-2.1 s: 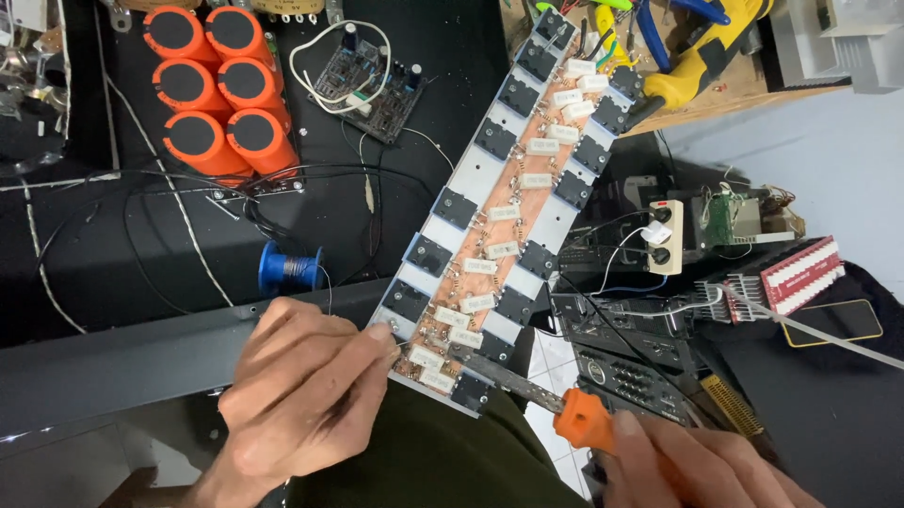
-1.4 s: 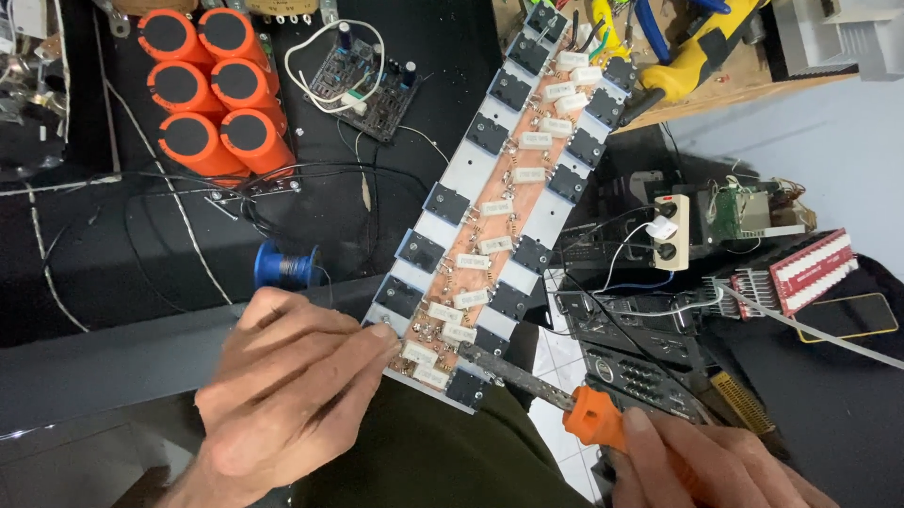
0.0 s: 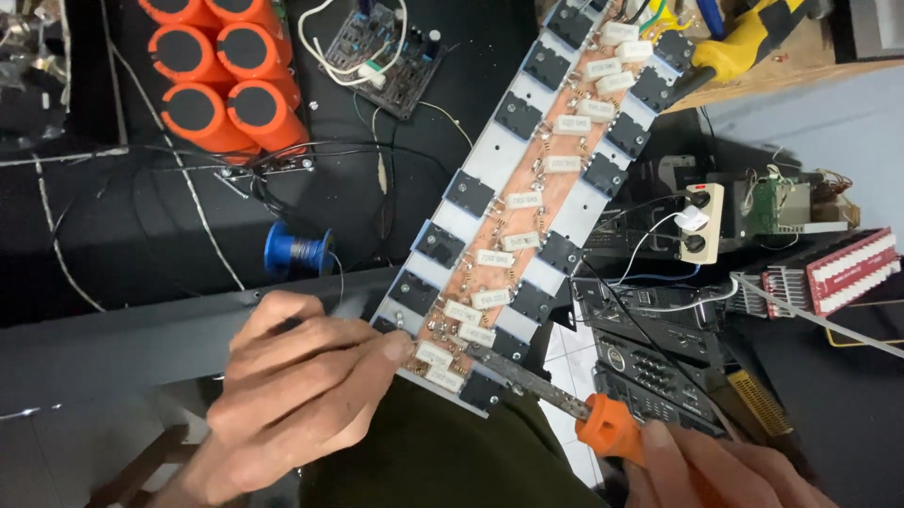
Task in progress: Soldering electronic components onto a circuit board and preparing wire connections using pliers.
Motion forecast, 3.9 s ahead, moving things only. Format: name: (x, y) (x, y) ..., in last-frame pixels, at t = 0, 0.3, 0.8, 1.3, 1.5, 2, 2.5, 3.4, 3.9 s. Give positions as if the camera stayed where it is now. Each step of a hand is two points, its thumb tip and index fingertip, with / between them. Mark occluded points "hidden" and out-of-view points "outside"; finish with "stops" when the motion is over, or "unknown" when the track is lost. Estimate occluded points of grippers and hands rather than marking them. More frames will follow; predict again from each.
orange-handled soldering iron: (607, 425) (610, 423) (628, 411) (631, 402) (630, 401) (627, 390) (636, 394) (627, 406) (593, 412)
thin silver solder wire: (421, 340) (419, 346) (393, 359) (372, 368) (369, 359) (365, 359) (374, 356) (358, 360) (339, 371)
left hand: (397, 335)/(406, 336) (393, 338)/(401, 347) (371, 344)/(370, 355) (355, 356)/(348, 366) (348, 351)/(336, 357) (329, 342)/(322, 350) (365, 359)/(348, 353) (346, 350)/(332, 358) (345, 369)/(311, 365)
right hand: outside/(648, 431) (626, 502)/(645, 429) (651, 483)/(663, 407) (663, 461)/(666, 394) (671, 445)/(670, 394) (653, 448)/(668, 387) (654, 445)/(683, 376) (651, 444)/(660, 402) (605, 439)/(637, 412)

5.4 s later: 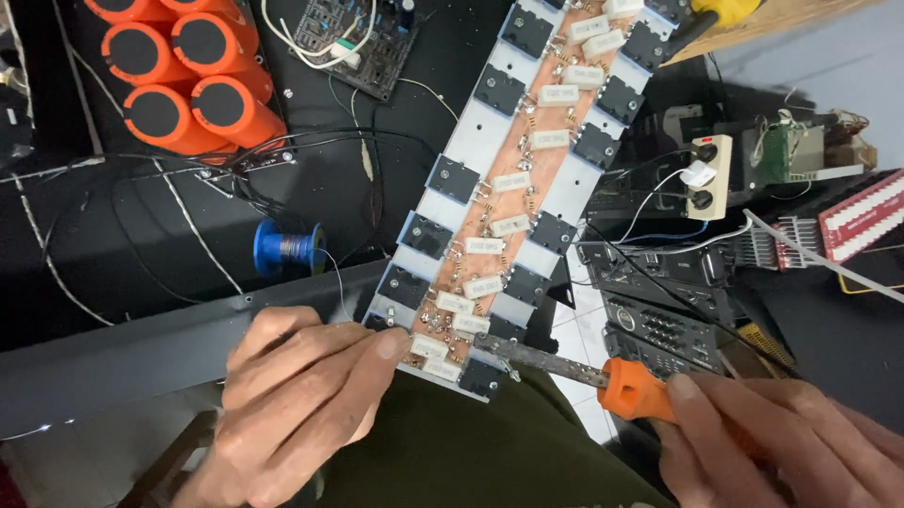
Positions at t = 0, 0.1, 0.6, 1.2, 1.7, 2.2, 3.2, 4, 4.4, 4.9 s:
orange-handled soldering iron: (630, 389) (631, 389) (633, 394) (624, 403) (621, 412) (620, 409) (632, 399) (637, 406) (654, 310) (538, 209)
thin silver solder wire: (415, 336) (414, 335) (410, 340) (417, 342) (416, 342) (417, 342) (440, 340) (422, 329) (373, 355) (420, 322)
left hand: (397, 360)/(396, 340) (394, 344)/(390, 330) (378, 380)/(389, 346) (394, 371)/(404, 357) (399, 382)/(404, 359) (402, 366)/(408, 355) (414, 395)/(431, 344) (402, 315)/(401, 334) (349, 369)/(303, 342) (395, 323)/(355, 329)
right hand: (668, 496)/(663, 403) (672, 500)/(663, 404) (668, 493)/(663, 403) outside/(652, 413) outside/(656, 454) (719, 499)/(652, 446) (693, 435)/(700, 396) (695, 439)/(707, 404) (689, 311)/(697, 300) (509, 304)/(502, 255)

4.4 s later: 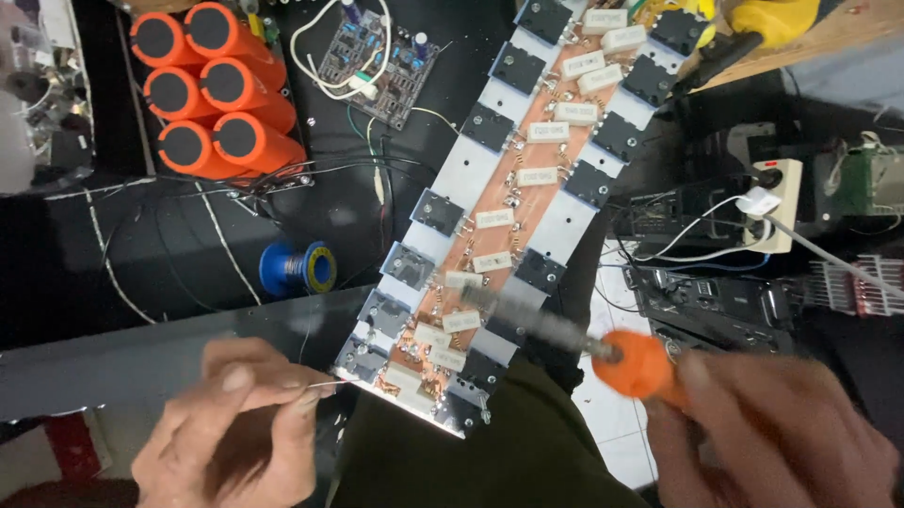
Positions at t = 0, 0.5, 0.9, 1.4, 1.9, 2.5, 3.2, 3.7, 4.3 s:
orange-handled soldering iron: (630, 364) (477, 257) (412, 231) (506, 260) (681, 447) (636, 465) (662, 464) (710, 268) (709, 207)
thin silver solder wire: (325, 384) (362, 359) (354, 364) (335, 382) (332, 407) (315, 420) (350, 399) (24, 273) (158, 303)
left hand: (306, 394)/(252, 368) (345, 356)/(283, 365) (349, 359)/(291, 372) (320, 383)/(281, 388) (312, 397)/(294, 403) (273, 469)/(291, 427) (294, 466)/(326, 407) outside (134, 346)/(141, 320)
right hand: (672, 369)/(674, 359) (441, 351)/(443, 301) (363, 359)/(369, 332) (496, 355)/(539, 338) (718, 486)/(736, 432) outside/(673, 452) (704, 502)/(720, 447) (733, 309)/(734, 287) (694, 259)/(694, 236)

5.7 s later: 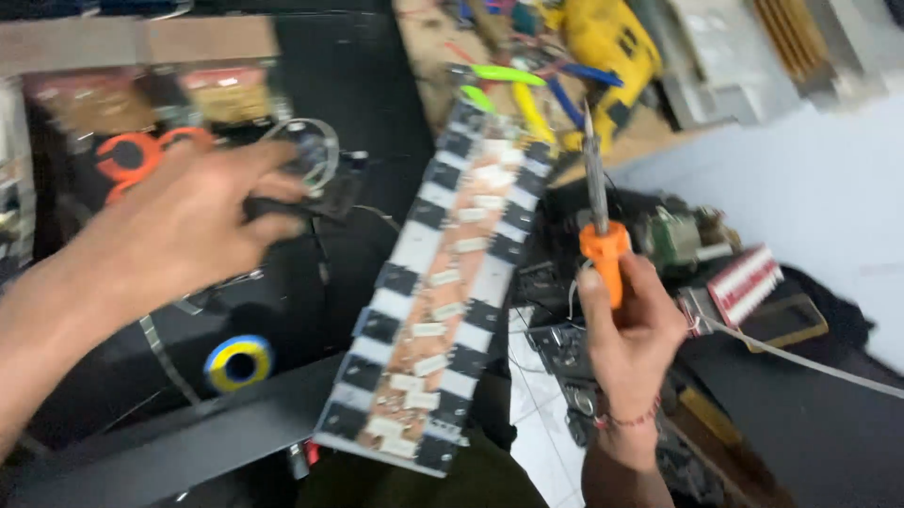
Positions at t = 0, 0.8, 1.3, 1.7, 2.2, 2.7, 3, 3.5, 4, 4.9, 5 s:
orange-handled soldering iron: (605, 240) (655, 258) (621, 263) (601, 234) (567, 180) (585, 165) (594, 157) (603, 146) (562, 101) (614, 128) (622, 132)
blue solder spool: (239, 364) (239, 364) (239, 364) (239, 364) (239, 364) (239, 364) (167, 355) (132, 344) (108, 336) stops
thin silver solder wire: (107, 419) (107, 419) (107, 419) (107, 419) (107, 419) (107, 419) (74, 423) outside outside stops
left hand: (282, 227)/(296, 166) (269, 396)/(282, 355) (256, 372)/(248, 342) unknown
right hand: (589, 273)/(597, 265) (617, 274)/(624, 286) (587, 267)/(581, 274) (567, 241)/(563, 242) (536, 198)/(541, 199) (588, 148)/(596, 169) (585, 153)/(584, 176) (590, 170)/(589, 184) (542, 130)/(546, 122) (633, 154)/(631, 171) (595, 137)/(601, 158)

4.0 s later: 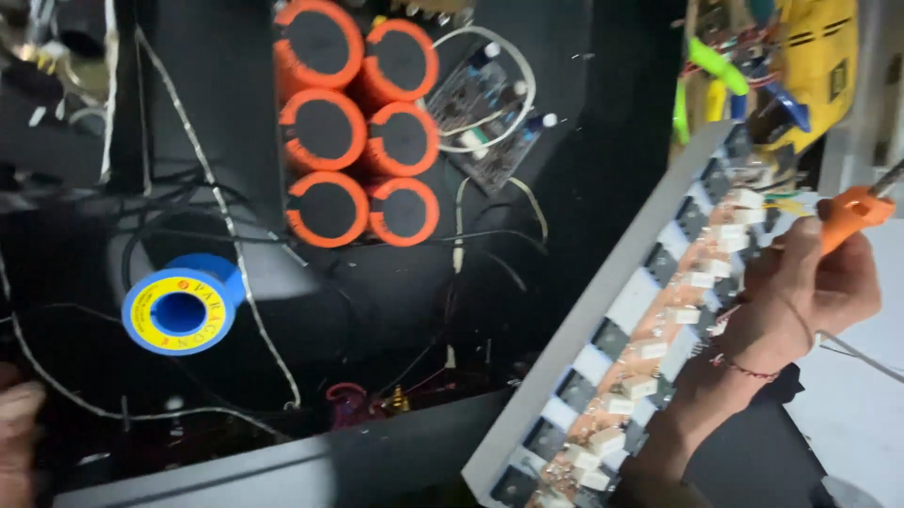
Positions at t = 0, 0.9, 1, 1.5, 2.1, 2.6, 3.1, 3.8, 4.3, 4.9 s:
orange-handled soldering iron: (862, 207) (871, 248) (872, 253) (876, 272) outside outside outside (703, 505) outside outside
short black wire: hidden hidden hidden (267, 236) outside outside outside outside outside outside
left hand: (44, 389)/(36, 373) outside (63, 428)/(114, 367) (189, 267)/(224, 235) outside outside outside outside outside outside
right hand: (809, 225)/(810, 212) (784, 226)/(772, 244) (786, 211)/(777, 234) (840, 277)/(843, 270) outside/(879, 389) outside outside outside/(740, 491) outside outside

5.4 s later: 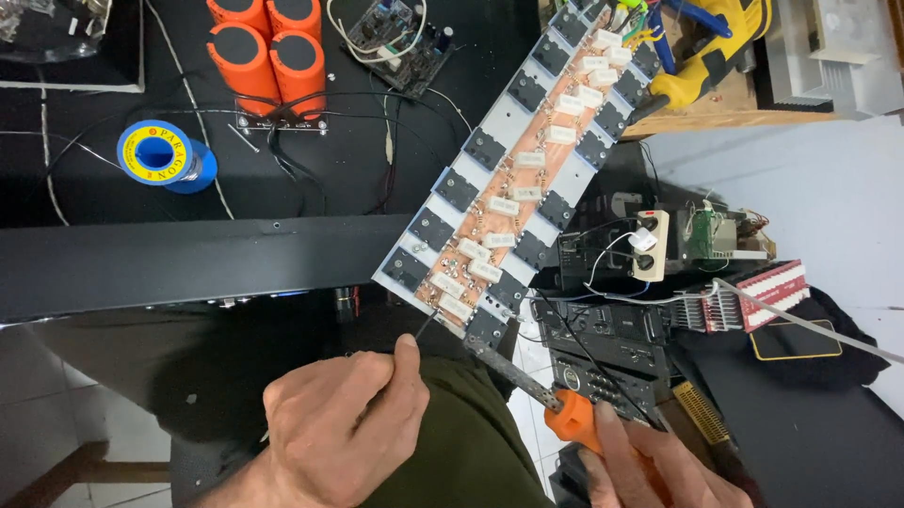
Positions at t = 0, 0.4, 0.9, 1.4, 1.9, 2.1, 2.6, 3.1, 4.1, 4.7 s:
orange-handled soldering iron: (571, 416) (569, 411) (564, 411) (561, 414) (552, 424) (549, 428) (533, 437) (527, 443) (545, 449) (604, 383)
short black wire: (418, 333) (416, 335) (417, 334) (419, 334) (427, 324) (429, 324) (428, 320) stops
left hand: (414, 357)/(415, 356) (417, 359)/(414, 361) (415, 358)/(415, 359) (418, 360)/(414, 359) (418, 344)/(419, 339) (429, 353)/(424, 342) (430, 346)/(423, 342) (424, 344)/(418, 343) (409, 342)/(407, 369) (407, 332)/(411, 361)
right hand: (589, 458)/(601, 404) (588, 455)/(603, 400) (582, 457)/(598, 407) (574, 465)/(593, 406) (561, 492)/(576, 439) (557, 483)/(582, 423) (542, 488)/(568, 431) (528, 490)/(559, 442) (560, 505)/(570, 458) (603, 426)/(627, 410)

